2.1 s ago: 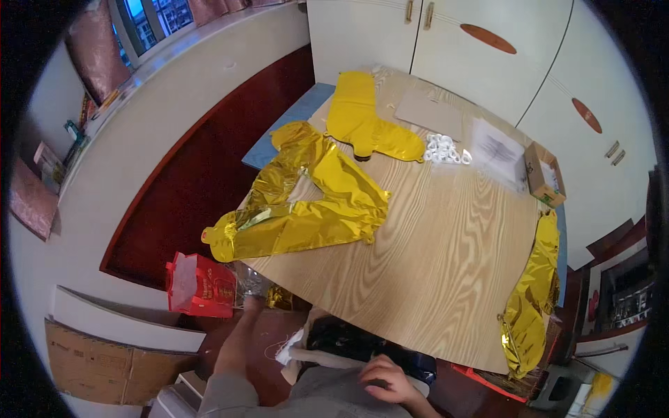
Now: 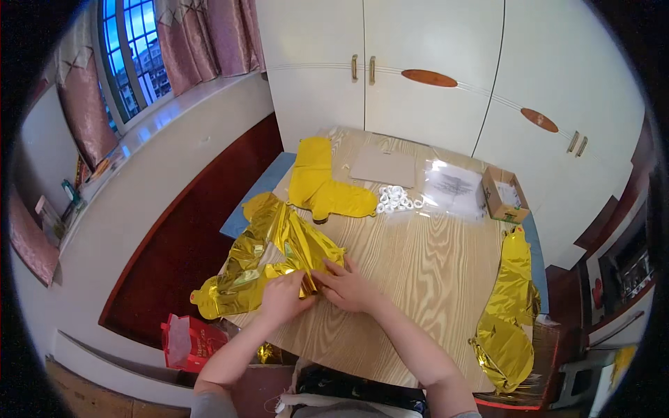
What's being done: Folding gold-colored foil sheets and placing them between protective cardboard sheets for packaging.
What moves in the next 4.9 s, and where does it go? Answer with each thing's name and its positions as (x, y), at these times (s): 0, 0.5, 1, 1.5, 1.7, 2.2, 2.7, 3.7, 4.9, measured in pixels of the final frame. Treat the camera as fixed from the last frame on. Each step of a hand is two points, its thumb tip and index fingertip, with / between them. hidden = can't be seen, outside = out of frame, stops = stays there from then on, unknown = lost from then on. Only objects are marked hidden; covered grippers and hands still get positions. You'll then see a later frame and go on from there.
gold foil A-shaped balloon sheet: (287, 256) (250, 241) (210, 238) (214, 241) (208, 249) (192, 228) (167, 206) (168, 198) (199, 187)
left hand: (311, 295)/(303, 274) (207, 225)/(208, 233) (153, 194)/(151, 197) (177, 234)/(185, 238) (179, 233)/(180, 234) (162, 209)/(161, 208) (135, 189)/(132, 193) (147, 173)/(145, 175) (217, 225)/(219, 220)
right hand: (325, 290)/(316, 269) (324, 285)/(326, 262) (325, 284)/(326, 263) (321, 286)/(322, 262) (327, 286)/(329, 263) (326, 286)/(328, 262) (324, 286)/(326, 263) (324, 285)/(326, 263) (328, 280)/(331, 259)

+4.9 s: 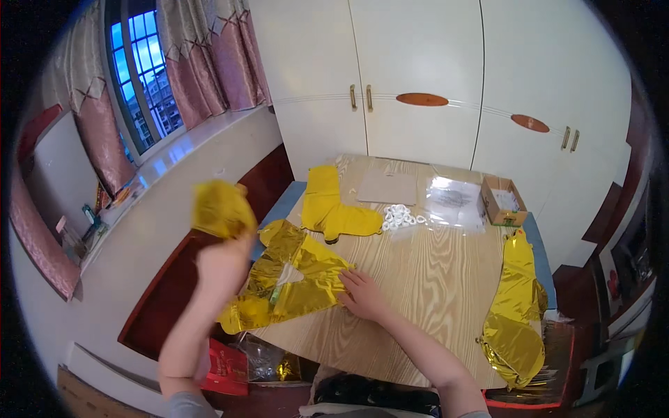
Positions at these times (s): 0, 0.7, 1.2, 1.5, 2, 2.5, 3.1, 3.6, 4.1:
gold foil A-shaped balloon sheet: (222, 212) (393, 301) (398, 299) (415, 289) stops
left hand: (239, 245)/(240, 241) (402, 357)/(417, 328) (402, 369)/(409, 337) (316, 262)/(316, 260) (278, 223)/(278, 222) (279, 222)/(280, 222) (251, 221)/(250, 221) (252, 223)/(251, 224) (251, 230)/(244, 225)
right hand: (340, 294)/(342, 275) (438, 279)/(439, 279) (413, 313)/(421, 286) (414, 322)/(420, 293) (347, 309)/(342, 286) (343, 311)/(341, 289) (341, 311)/(341, 288) (342, 313)/(341, 289) (347, 312)/(345, 285)

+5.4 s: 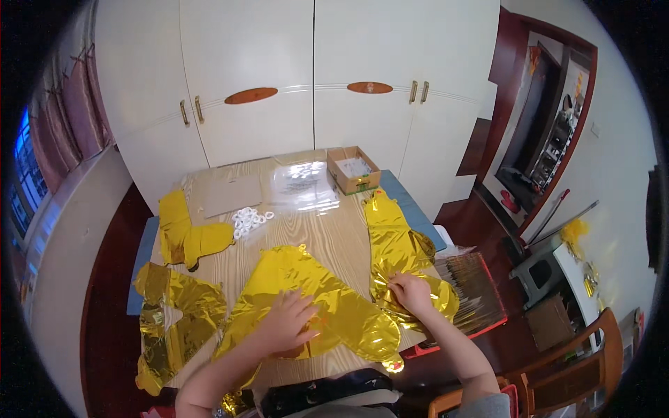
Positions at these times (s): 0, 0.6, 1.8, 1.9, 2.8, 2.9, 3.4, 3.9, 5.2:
gold foil balloon sheet with red valve: (402, 261) (414, 262) (332, 290) (324, 307) (309, 316) (312, 324) (314, 307) (315, 307) (308, 299)
left hand: (317, 334)/(316, 308) (396, 291)/(397, 261) (289, 270)/(284, 251) (290, 293)/(285, 272) (304, 332)/(305, 299) (310, 330)/(312, 298) (308, 303)/(315, 275) (310, 306)/(314, 275) (266, 268)/(261, 248)
right hand: (391, 286)/(393, 283) (430, 236)/(422, 236) (315, 350)/(305, 343) (300, 366)/(288, 359) (317, 351)/(309, 333) (323, 308)/(317, 294) (316, 264)/(313, 248) stops

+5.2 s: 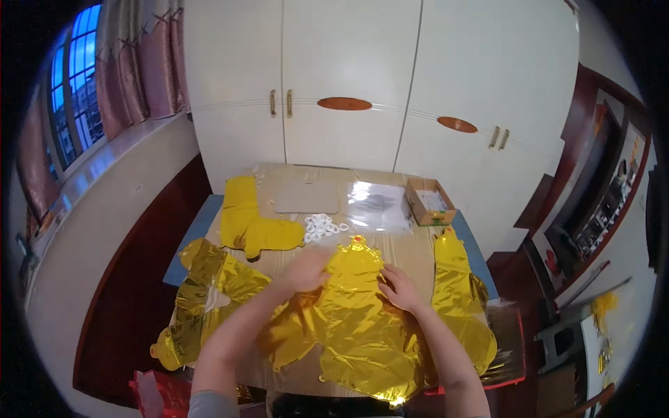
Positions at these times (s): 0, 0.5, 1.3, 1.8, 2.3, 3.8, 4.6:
gold foil L-shaped balloon sheet: (249, 226) (250, 224) (254, 229) (250, 225) (252, 225) (258, 228) (209, 169)
left hand: (329, 278)/(329, 257) (252, 239)/(255, 237) (254, 241)/(257, 238) (254, 231)/(248, 238) (253, 231)/(248, 237) (253, 237)/(246, 238) (180, 162)/(177, 164)
right hand: (381, 286)/(381, 271) (295, 260)/(293, 245) (281, 230)/(288, 229) (269, 251)/(266, 244) (270, 248)/(271, 248) (278, 249)/(286, 236) unknown

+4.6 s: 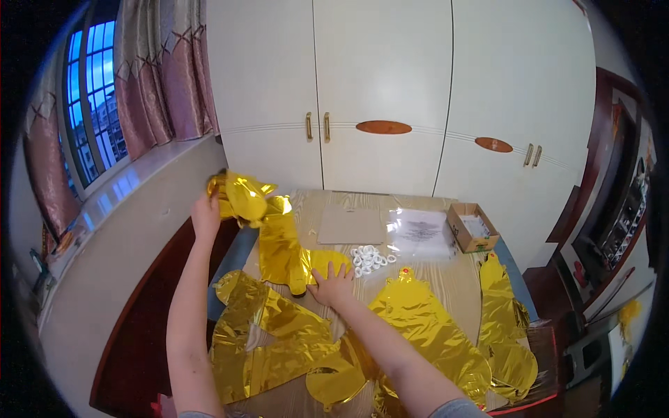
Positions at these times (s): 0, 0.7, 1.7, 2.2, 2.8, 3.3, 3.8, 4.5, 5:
gold foil L-shaped balloon sheet: (246, 199) (413, 349) (436, 380) (434, 379) (428, 378) (431, 379) (432, 378) (435, 378) (429, 381)
left hand: (214, 191)/(210, 193) (386, 379)/(396, 361) (414, 416)/(422, 408) outside/(422, 408) (418, 368)/(419, 334) (423, 368)/(422, 337) (422, 367)/(420, 336) (422, 367)/(421, 335) (420, 368)/(414, 339)

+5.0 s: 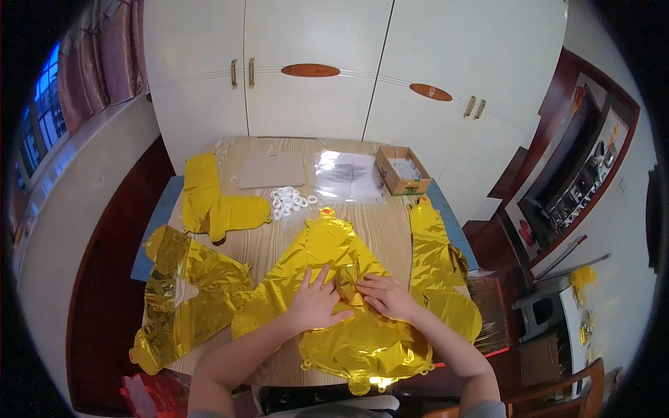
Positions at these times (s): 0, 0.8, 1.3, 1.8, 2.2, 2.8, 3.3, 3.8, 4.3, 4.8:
gold foil L-shaped balloon sheet: (363, 329) (360, 325) (360, 330) (361, 332) (362, 343) (360, 346) (342, 336) (340, 343) stops
left hand: (350, 315)/(341, 284) (337, 300)/(332, 278) (350, 304)/(359, 288) (351, 304)/(362, 284) (353, 312)/(365, 284) (350, 321)/(362, 284) stops
right hand: (366, 301)/(359, 288) (357, 305)/(354, 263) (359, 311)/(354, 264) (363, 315)/(362, 265) (399, 390)/(400, 373) (399, 375)/(396, 375) (352, 375)/(357, 372) (385, 358)/(387, 341) (369, 363)/(371, 343) (363, 365)/(364, 343)

